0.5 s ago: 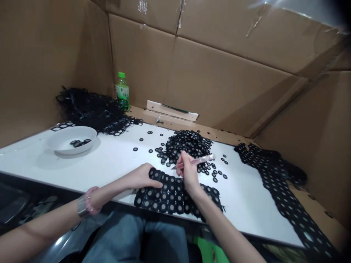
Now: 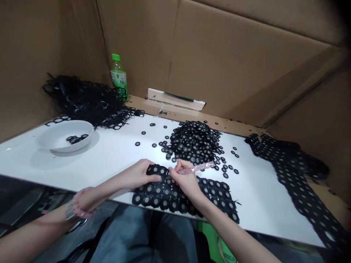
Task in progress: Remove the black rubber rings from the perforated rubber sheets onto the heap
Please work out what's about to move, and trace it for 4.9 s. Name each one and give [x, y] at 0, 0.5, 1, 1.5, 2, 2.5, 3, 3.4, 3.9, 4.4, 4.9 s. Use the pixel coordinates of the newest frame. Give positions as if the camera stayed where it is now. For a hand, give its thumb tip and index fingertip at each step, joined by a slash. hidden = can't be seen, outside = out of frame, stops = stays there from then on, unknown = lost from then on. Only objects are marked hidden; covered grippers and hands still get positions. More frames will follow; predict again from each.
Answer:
pink craft knife: [194, 169] [193, 170] [189, 172] [192, 164] [188, 163] [194, 164] [182, 161] [176, 162] [185, 163] [180, 167] [181, 166]
left hand: [161, 178]/[157, 180] [162, 177]/[163, 175] [162, 178]/[161, 178] [162, 171]/[159, 175] [161, 171]/[159, 175] [154, 173]/[154, 174] [153, 171]/[149, 174] [153, 171]/[152, 174] [151, 182]/[153, 170] [150, 180]/[153, 170] [148, 180]/[152, 172]
right hand: [168, 168]/[177, 174] [166, 169]/[176, 175] [165, 171]/[174, 179] [171, 160]/[178, 165] [167, 165]/[173, 170] [172, 158]/[180, 165] [161, 163]/[168, 167] [158, 165]/[164, 170] [163, 163]/[169, 169] [159, 170]/[165, 176] [160, 171]/[166, 176]

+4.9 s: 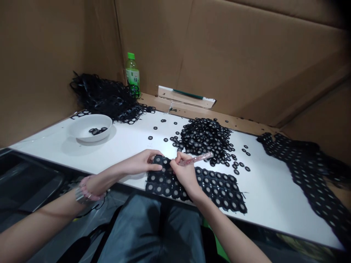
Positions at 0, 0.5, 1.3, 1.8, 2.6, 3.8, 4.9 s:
pink craft knife: [194, 159] [197, 162] [188, 168] [197, 165] [186, 154] [184, 156] [188, 155]
left hand: [164, 170]/[165, 163] [163, 181]/[167, 160] [162, 178]/[164, 160] [156, 180]/[157, 157] [158, 160]/[157, 152] [157, 169]/[153, 156] [154, 178]/[154, 162]
right hand: [173, 162]/[179, 167] [175, 163]/[182, 168] [170, 170]/[176, 176] [174, 167]/[183, 171] [165, 156]/[171, 160] stops

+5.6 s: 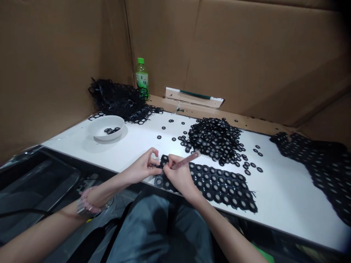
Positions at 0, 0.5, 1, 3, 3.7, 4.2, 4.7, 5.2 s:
black perforated rubber sheet: [204, 183] [206, 184] [206, 184] [217, 173] [260, 176] [230, 185] [259, 168] [250, 167]
pink craft knife: [184, 161] [195, 159] [189, 160] hidden [276, 180] stops
left hand: [163, 171]/[157, 158] [163, 179]/[160, 168] [160, 177]/[155, 164] [206, 170]/[212, 160] [245, 148]/[249, 145] [222, 122]/[222, 124] [276, 139]/[284, 138] [256, 126]/[254, 136]
right hand: [168, 167]/[173, 170] [173, 161]/[180, 165] [168, 168]/[174, 170] [210, 177]/[200, 156] [250, 156]/[249, 144] [242, 159]/[243, 156] [286, 153]/[271, 142] [279, 158]/[265, 148]

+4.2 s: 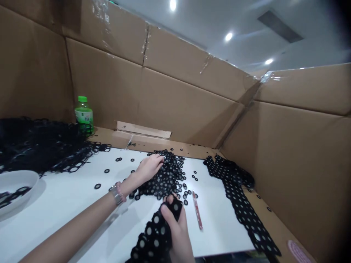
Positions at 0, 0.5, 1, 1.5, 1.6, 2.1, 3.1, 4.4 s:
black perforated rubber sheet: [156, 237] [160, 225] [157, 225] [156, 224] [156, 224] [156, 231] [154, 230] [161, 229]
left hand: [160, 163]/[161, 164] [172, 195]/[174, 195] [166, 181]/[166, 188] [161, 170]/[162, 170] [167, 185]/[167, 181] [166, 183]/[167, 191] [167, 219]/[174, 207] [167, 168]/[168, 169]
right hand: [164, 207]/[171, 197] [179, 204]/[179, 189] [174, 210]/[174, 197] [174, 201]/[175, 191] [174, 202]/[177, 192] [172, 205]/[172, 198] [164, 206]/[174, 195] [183, 197]/[185, 192]

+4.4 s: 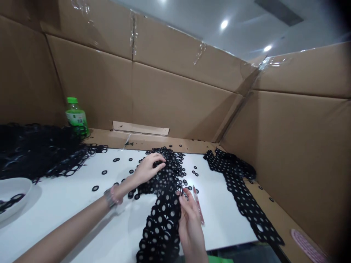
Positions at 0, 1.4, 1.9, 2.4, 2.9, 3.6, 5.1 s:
black perforated rubber sheet: [161, 228] [162, 231] [159, 237] [158, 239] [158, 240] [157, 241] [155, 235]
left hand: [165, 166]/[166, 166] [149, 160]/[150, 167] [160, 177]/[163, 175] [167, 205]/[172, 203] [166, 213]/[171, 203] [165, 213]/[163, 217] [160, 203]/[161, 211]
right hand: [182, 194]/[185, 188] [174, 207]/[183, 191] [174, 206]/[178, 192] [171, 209]/[182, 192] [174, 209]/[180, 193] [177, 207]/[183, 195] [165, 224]/[169, 212]

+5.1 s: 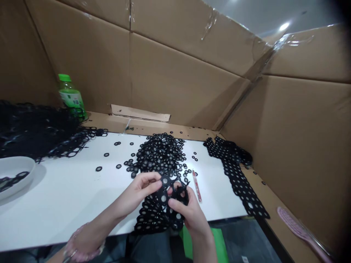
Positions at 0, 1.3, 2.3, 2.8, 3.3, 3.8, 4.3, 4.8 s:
black perforated rubber sheet: [159, 209] [167, 217] [165, 238] [169, 229] [177, 226] [169, 240] [167, 239] [162, 231]
left hand: [164, 182]/[164, 189] [178, 177]/[174, 183] [173, 215]/[164, 218] [169, 202]/[170, 200] [169, 198]/[169, 198] [166, 209]/[167, 208] [165, 211]/[168, 210] [164, 199]/[157, 213]
right hand: [169, 200]/[172, 190] [182, 192]/[181, 200] [175, 212]/[171, 220] [174, 195]/[169, 210] [183, 191]/[179, 204] [181, 207]/[178, 213] [179, 207]/[175, 215] [170, 212]/[171, 209]

